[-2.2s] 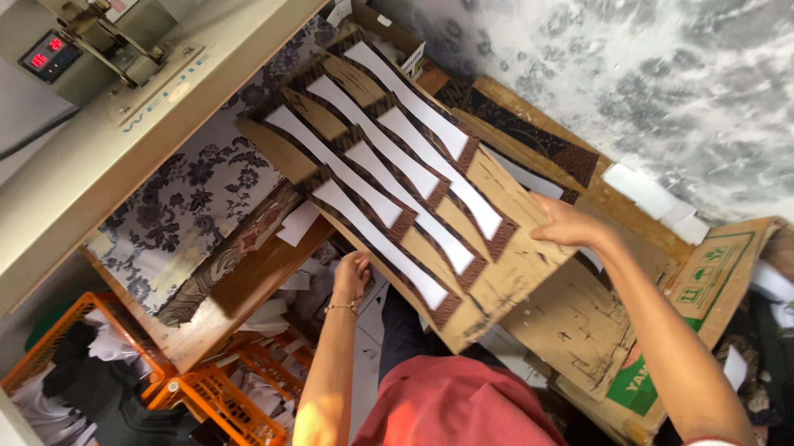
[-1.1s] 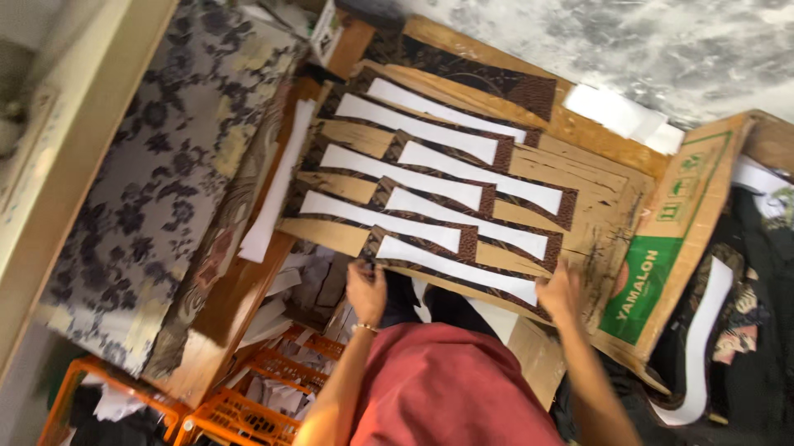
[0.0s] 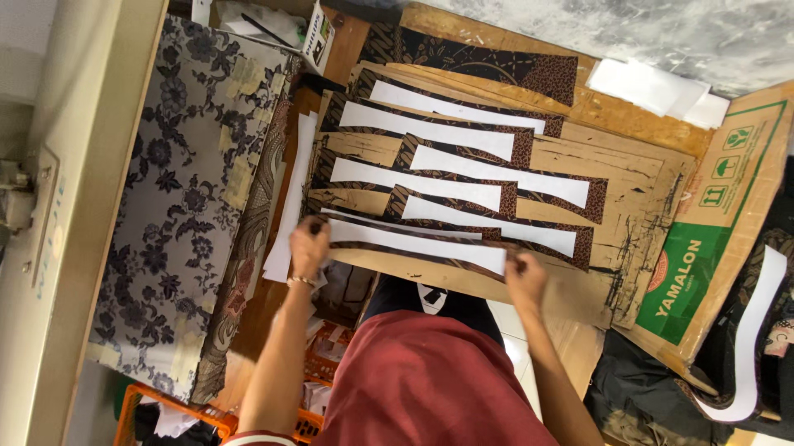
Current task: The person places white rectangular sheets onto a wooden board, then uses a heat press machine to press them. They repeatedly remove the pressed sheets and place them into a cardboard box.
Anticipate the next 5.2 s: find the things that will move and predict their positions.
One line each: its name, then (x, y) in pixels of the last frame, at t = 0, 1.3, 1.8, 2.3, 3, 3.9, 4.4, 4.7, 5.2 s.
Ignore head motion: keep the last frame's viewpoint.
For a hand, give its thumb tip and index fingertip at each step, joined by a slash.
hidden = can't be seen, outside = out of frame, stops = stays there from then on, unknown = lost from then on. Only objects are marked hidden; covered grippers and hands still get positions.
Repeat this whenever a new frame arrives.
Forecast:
batik collar piece with white interfacing: (416, 245) (463, 232) (477, 228) (441, 287) (402, 193) (456, 190) (484, 190) (493, 191) (462, 201)
left hand: (325, 227)/(318, 223) (384, 221)/(383, 220) (384, 227)/(374, 222) (427, 244)/(458, 253) (301, 191)/(296, 192) (389, 176)/(388, 180) (371, 188)/(363, 188) (428, 221)/(432, 224) (387, 155)/(401, 151)
right hand: (509, 263)/(510, 262) (559, 268)/(567, 269) (564, 261)/(572, 264) (491, 332)/(484, 329) (486, 217)/(511, 211) (557, 231)/(564, 233) (574, 222)/(605, 220) (581, 212)/(586, 223) (541, 243)/(543, 235)

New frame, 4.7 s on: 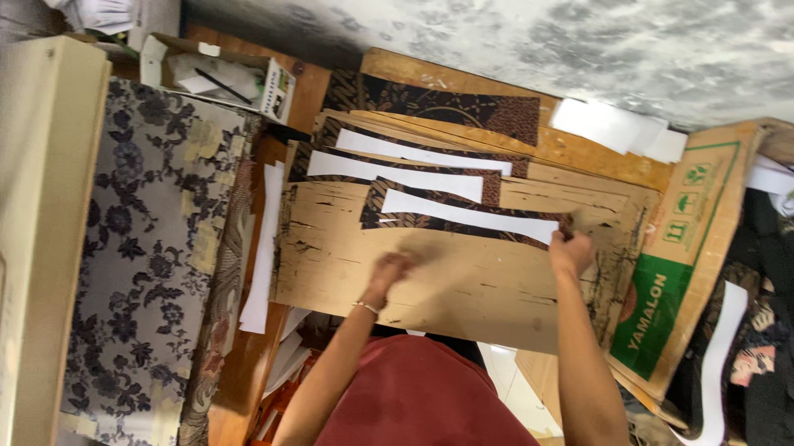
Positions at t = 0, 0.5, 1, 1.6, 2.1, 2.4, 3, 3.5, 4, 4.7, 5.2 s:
brown cardboard sheet: (447, 254) (447, 254) (447, 254) (447, 254) (447, 254) (447, 254) (432, 242) (469, 251) stops
batik collar piece with white interfacing: (469, 217) (439, 245) (385, 180) (366, 163) (601, 284) (715, 358) (734, 312) stops
left hand: (407, 256)/(412, 257) (355, 204)/(369, 197) (269, 183)/(271, 180) (359, 215)/(376, 213) (578, 209)/(589, 207) (734, 277)/(739, 275) (340, 246)/(333, 241) (342, 148)/(333, 123) (352, 141)/(349, 118) (356, 142)/(347, 122) (358, 132)/(360, 119)
right hand: (558, 232)/(564, 242) (520, 283)/(521, 272) (476, 196)/(494, 191) (449, 196)/(448, 198) (658, 418)/(661, 408) outside (553, 332)/(557, 330) (505, 172)/(516, 150) (509, 167)/(517, 156) (512, 169)/(522, 159) (513, 157)/(518, 149)

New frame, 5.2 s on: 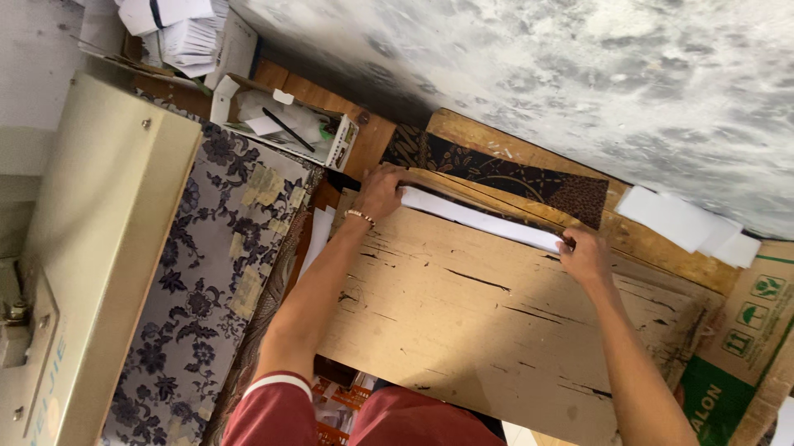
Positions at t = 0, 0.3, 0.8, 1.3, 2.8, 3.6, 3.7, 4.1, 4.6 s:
batik collar piece with white interfacing: (479, 219) (496, 202) (489, 242) (498, 236) (468, 224) (460, 213) stops
dark batik fabric strip: (499, 176) (499, 176) (499, 176) (499, 176) (499, 176) (470, 162) (471, 164) (475, 165) (573, 174)
left hand: (404, 189)/(409, 175) (407, 176)/(404, 167) (410, 225)/(407, 211) (420, 206)/(416, 191) (432, 243)/(409, 207) (393, 262)/(372, 239) (384, 264)/(364, 243) (364, 225)/(341, 207) (579, 182)/(575, 169)
right hand: (557, 241)/(564, 233) (593, 242)/(602, 236) (574, 270)/(582, 262) (582, 265)/(590, 259) (521, 275)/(537, 255) (373, 151)/(379, 131) (378, 142)/(379, 132) (379, 134)/(381, 128) (583, 212)/(561, 215)

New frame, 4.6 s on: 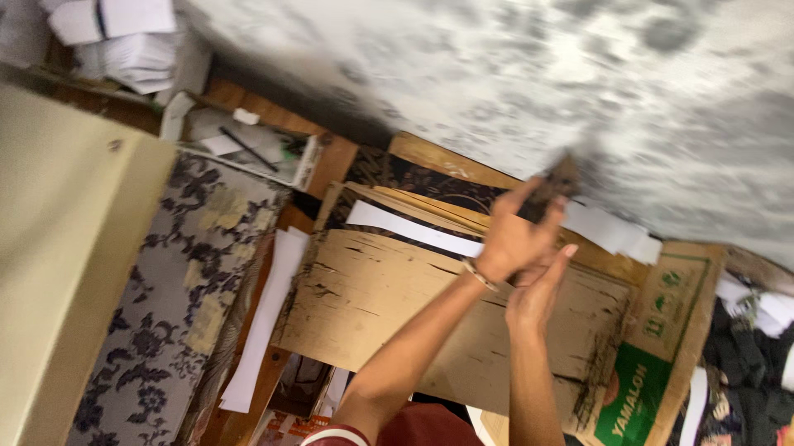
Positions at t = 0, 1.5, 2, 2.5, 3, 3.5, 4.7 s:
dark batik fabric strip: (546, 198) (541, 302) (518, 299) stops
white interfacing strip: (263, 318) (263, 318) (263, 318) (267, 318) (260, 337) (257, 341) (510, 323)
left hand: (563, 207)/(557, 195) (452, 280)/(442, 279) (290, 325)/(272, 314) (272, 355)/(253, 334) (249, 369)/(243, 353) (245, 377)/(242, 358) (452, 297)/(426, 273)
right hand: (568, 233)/(546, 237) (646, 347)/(661, 340) (586, 388)/(601, 379) (387, 408)/(389, 372) (368, 402)/(368, 361) (363, 411)/(369, 363) (604, 370)/(604, 374)

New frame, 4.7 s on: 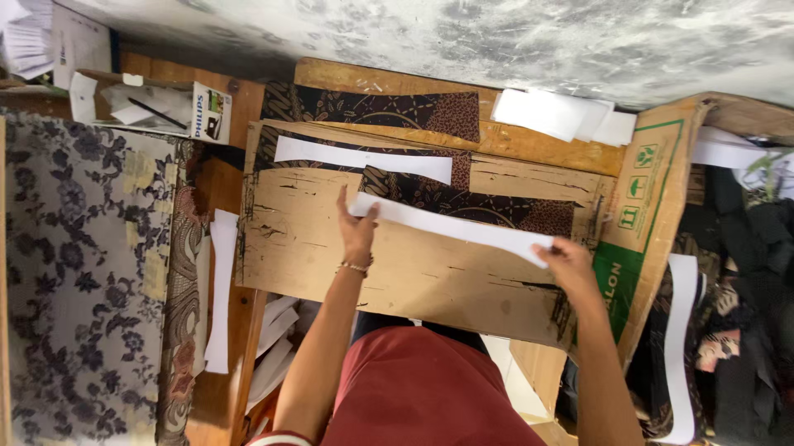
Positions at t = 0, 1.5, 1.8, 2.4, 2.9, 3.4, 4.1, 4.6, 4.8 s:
dark batik fabric strip: (469, 207) (483, 208) (484, 205) (471, 271) stops
dark batik fabric strip: (372, 109) (372, 109) (372, 109) (372, 109) (373, 109) (316, 82) (414, 232) (412, 305) (384, 291)
white interfacing strip: (453, 228) (479, 200) (479, 198) (470, 263) stops
left hand: (376, 208)/(347, 189) (388, 187)/(375, 181) (391, 186)/(379, 179) (295, 219)/(286, 218) (242, 230)/(238, 229) (242, 143)/(207, 119) (499, 308)/(521, 285) (388, 258)/(378, 242) (341, 257)/(331, 247)
right hand: (535, 247)/(538, 252) (565, 217)/(569, 223) (564, 215)/(577, 215) (297, 122)/(295, 111) (260, 104)/(250, 84) (246, 84)/(246, 82) (490, 279)/(487, 243) (462, 312)/(466, 313) (481, 304)/(480, 300)

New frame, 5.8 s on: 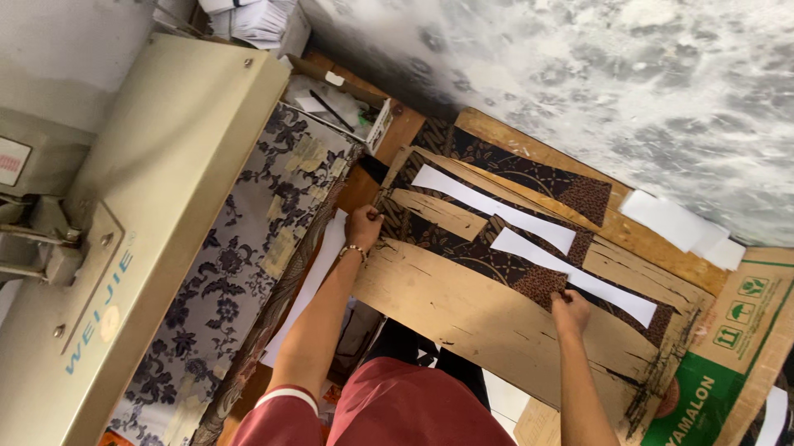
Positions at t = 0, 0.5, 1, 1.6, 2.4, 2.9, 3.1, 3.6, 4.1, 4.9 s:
white interfacing strip: (308, 287) (305, 289) (304, 288) (306, 287) (338, 223) (330, 268) (359, 279) (406, 237) (464, 269) (480, 281)
left hand: (383, 218)/(377, 219) (342, 239)/(332, 230) (328, 262)/(320, 247) (326, 262)/(321, 248) (342, 233)/(339, 215) (339, 232)/(332, 207) (355, 245)/(353, 231) (390, 202)/(375, 204) (420, 213)/(408, 213) (445, 226)/(433, 218)
right hand: (553, 296)/(557, 298) (561, 325)/(567, 322) (549, 339)/(555, 335) (543, 333)/(551, 329) (541, 340)/(544, 336) (510, 309)/(514, 303) (420, 306)/(429, 272) (457, 336)/(444, 341) (536, 335)/(541, 331) (556, 343)/(562, 327)

